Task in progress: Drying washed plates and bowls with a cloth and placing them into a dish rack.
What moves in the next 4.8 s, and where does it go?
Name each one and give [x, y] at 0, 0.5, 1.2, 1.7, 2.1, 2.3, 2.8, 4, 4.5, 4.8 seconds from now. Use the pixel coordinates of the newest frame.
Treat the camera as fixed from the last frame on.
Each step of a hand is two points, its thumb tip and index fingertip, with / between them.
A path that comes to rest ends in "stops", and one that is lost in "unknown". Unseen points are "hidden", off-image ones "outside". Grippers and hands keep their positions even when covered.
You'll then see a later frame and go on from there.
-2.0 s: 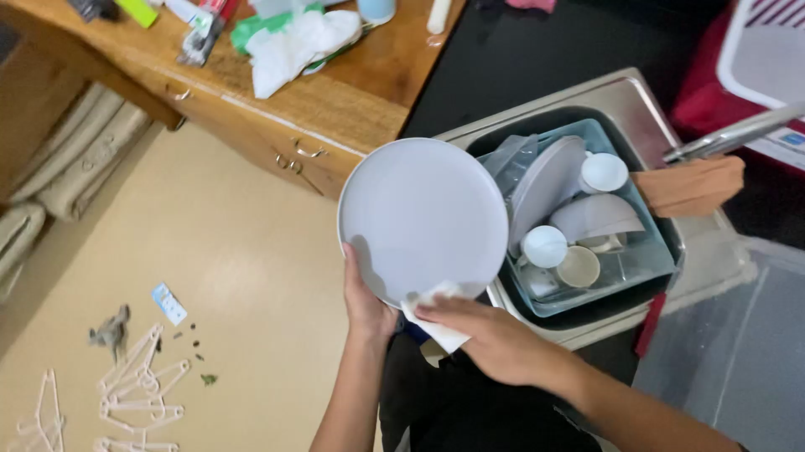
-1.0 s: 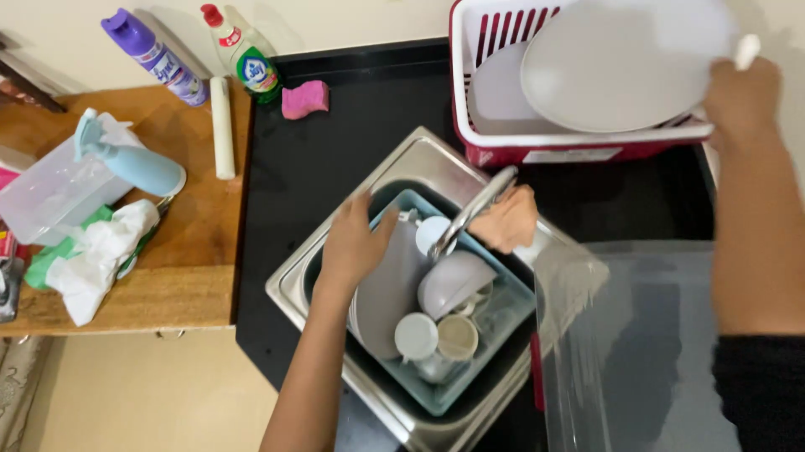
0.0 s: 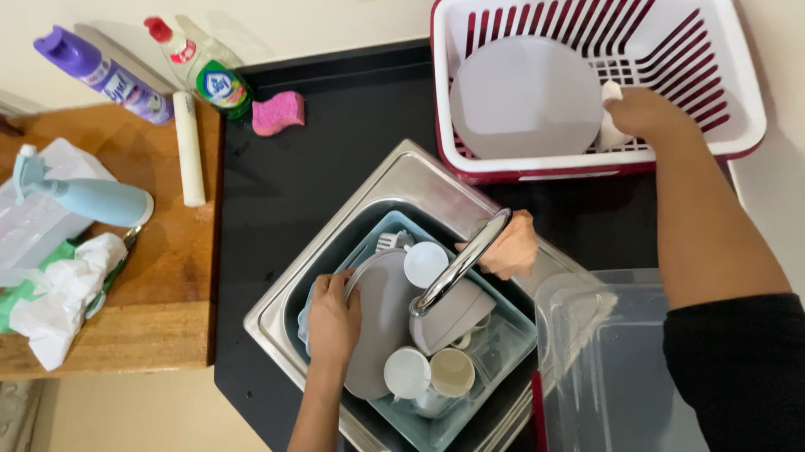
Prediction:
light grey round plate: [380, 321] [384, 320] [317, 381] [238, 423] [335, 448] outside outside outside outside outside
small white drying cloth: [611, 116] [737, 93] [414, 404] [442, 407] outside outside outside outside outside outside
left hand: [356, 287]/[351, 271] [353, 297]/[350, 283] [275, 381]/[261, 363] outside outside outside outside outside outside outside
right hand: [613, 99]/[626, 95] [746, 114]/[733, 104] [420, 396]/[412, 381] [447, 411]/[442, 389] outside/[220, 449] outside outside outside outside outside

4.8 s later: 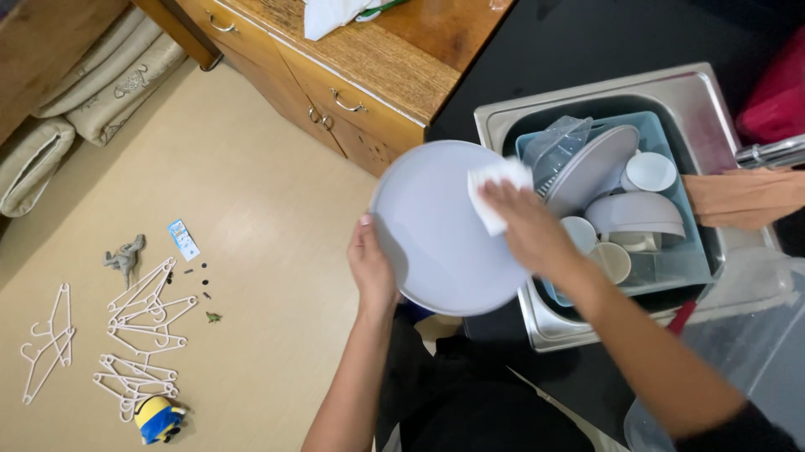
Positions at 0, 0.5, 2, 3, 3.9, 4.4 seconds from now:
light grey round plate: [453, 229] [471, 238] [454, 240] [447, 208] [463, 248] [481, 249]
small white drying cloth: [498, 192] [513, 174] [419, 211] [421, 239] [456, 240] [456, 188]
left hand: [363, 218]/[382, 210] [386, 224]/[405, 212] [366, 229]/[384, 220] [349, 217]/[373, 207] [370, 228]/[395, 225] [389, 230]/[414, 230]
right hand: [517, 221]/[482, 187] [512, 204]/[500, 175] [448, 218]/[410, 207] [442, 232]/[425, 224] [474, 226]/[455, 210] [472, 188]/[469, 168]

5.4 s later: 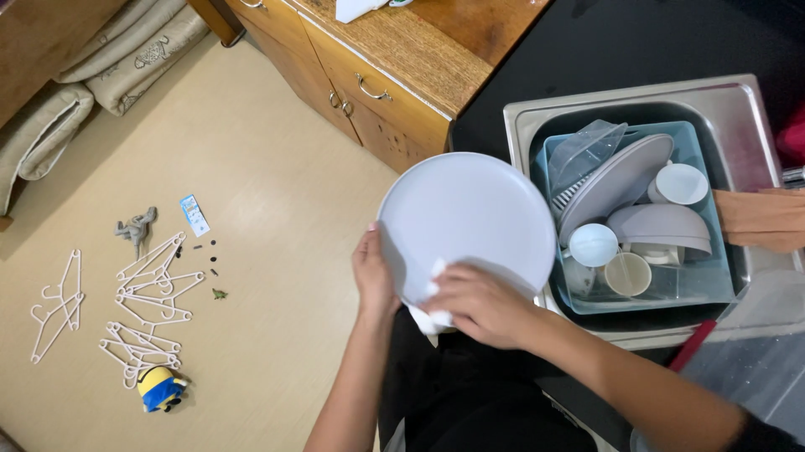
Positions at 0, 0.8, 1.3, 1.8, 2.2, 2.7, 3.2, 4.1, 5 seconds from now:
light grey round plate: [465, 236] [476, 218] [459, 216] [505, 236] [462, 216] [490, 256] [483, 253] [450, 206] [479, 209]
small white drying cloth: [434, 301] [479, 299] [444, 303] [598, 175] [464, 298] [466, 149] [485, 149] [454, 279] [422, 209]
left hand: [371, 227]/[393, 232] [402, 212]/[409, 206] [367, 207]/[386, 222] [402, 206]/[421, 210] [392, 202]/[446, 188] [462, 289]/[470, 242] [440, 280]/[450, 235] [364, 223]/[411, 203] [405, 222]/[440, 206]
right hand: [452, 305]/[427, 295] [487, 296]/[471, 277] [461, 304]/[437, 292] [601, 182]/[576, 163] [477, 283]/[457, 250] [469, 160]/[457, 139] [487, 161]/[475, 129] [463, 290]/[442, 250] [425, 231]/[417, 183]

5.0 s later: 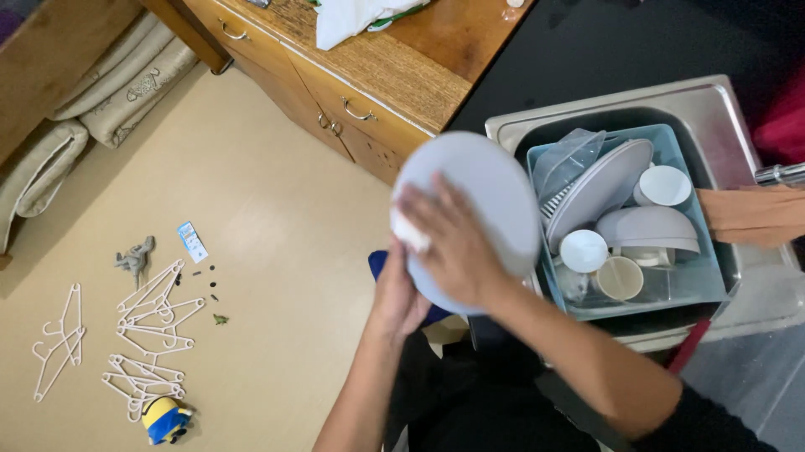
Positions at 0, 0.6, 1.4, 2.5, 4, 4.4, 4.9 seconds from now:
light grey round plate: [467, 222] [487, 226] hidden outside stops
light grey round plate: [599, 191] [599, 191] hidden [756, 168] outside [664, 144] [501, 232]
small white drying cloth: [409, 227] [445, 191] hidden outside hidden [601, 264] [636, 269]
left hand: [394, 239]/[429, 220] [414, 237]/[443, 224] outside [660, 154]/[662, 145] [687, 167]/[718, 138] [543, 124]/[536, 114] [421, 233]/[434, 227]
right hand: [413, 248]/[402, 202] [455, 213]/[455, 162] unknown

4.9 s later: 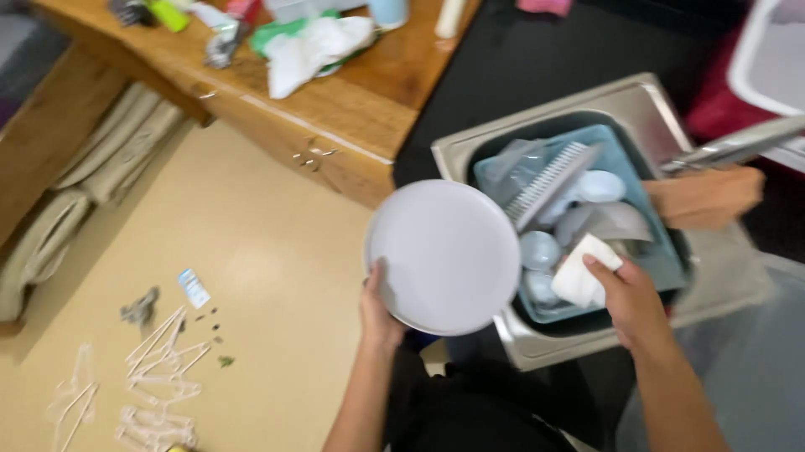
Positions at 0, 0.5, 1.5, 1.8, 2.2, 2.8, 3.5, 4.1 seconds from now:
light grey round plate: [443, 257] [418, 270] [473, 276] [425, 236] [439, 265] [447, 256] [432, 252] [411, 255]
small white drying cloth: [585, 271] [367, 305] [415, 215] [402, 309] [450, 223] [406, 264] [414, 336] [472, 243]
left hand: [380, 266]/[395, 258] [339, 280]/[376, 263] [383, 274]/[422, 260] [345, 261]/[386, 246] [363, 274]/[400, 256] [372, 263]/[402, 244] [351, 274]/[386, 254] [337, 274]/[368, 256]
right hand: [586, 263]/[578, 253] [386, 308]/[357, 291] [422, 234]/[410, 228] [418, 321]/[402, 315] [462, 246]/[452, 234] [429, 275]/[421, 263] [420, 337]/[406, 328] [477, 248]/[478, 246]

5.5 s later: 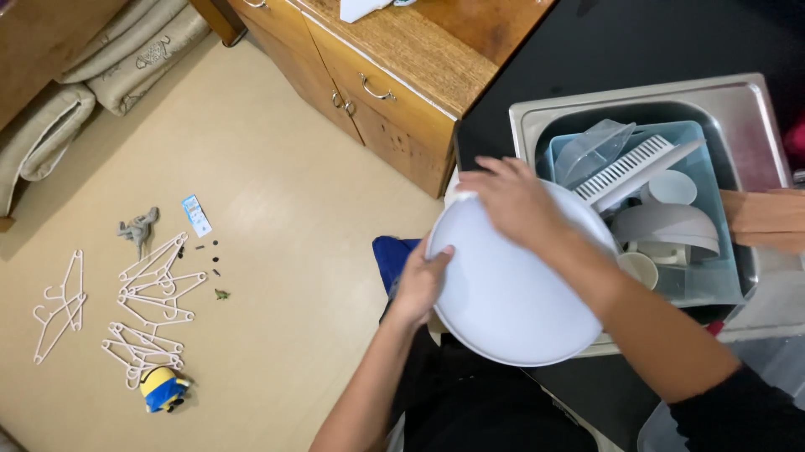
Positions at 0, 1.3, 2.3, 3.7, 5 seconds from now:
light grey round plate: [521, 272] [510, 275] [462, 188] [507, 223] [494, 219]
small white drying cloth: [458, 192] [516, 191] [457, 317] [568, 163] [440, 218]
left hand: [454, 247]/[456, 224] [453, 216]/[460, 199] [398, 192]/[436, 177] [424, 216]/[464, 201] [415, 210]/[464, 203]
right hand: [482, 196]/[463, 187] [536, 192]/[520, 164] [475, 301]/[442, 276] [568, 194]/[567, 153] [473, 239]/[452, 201]

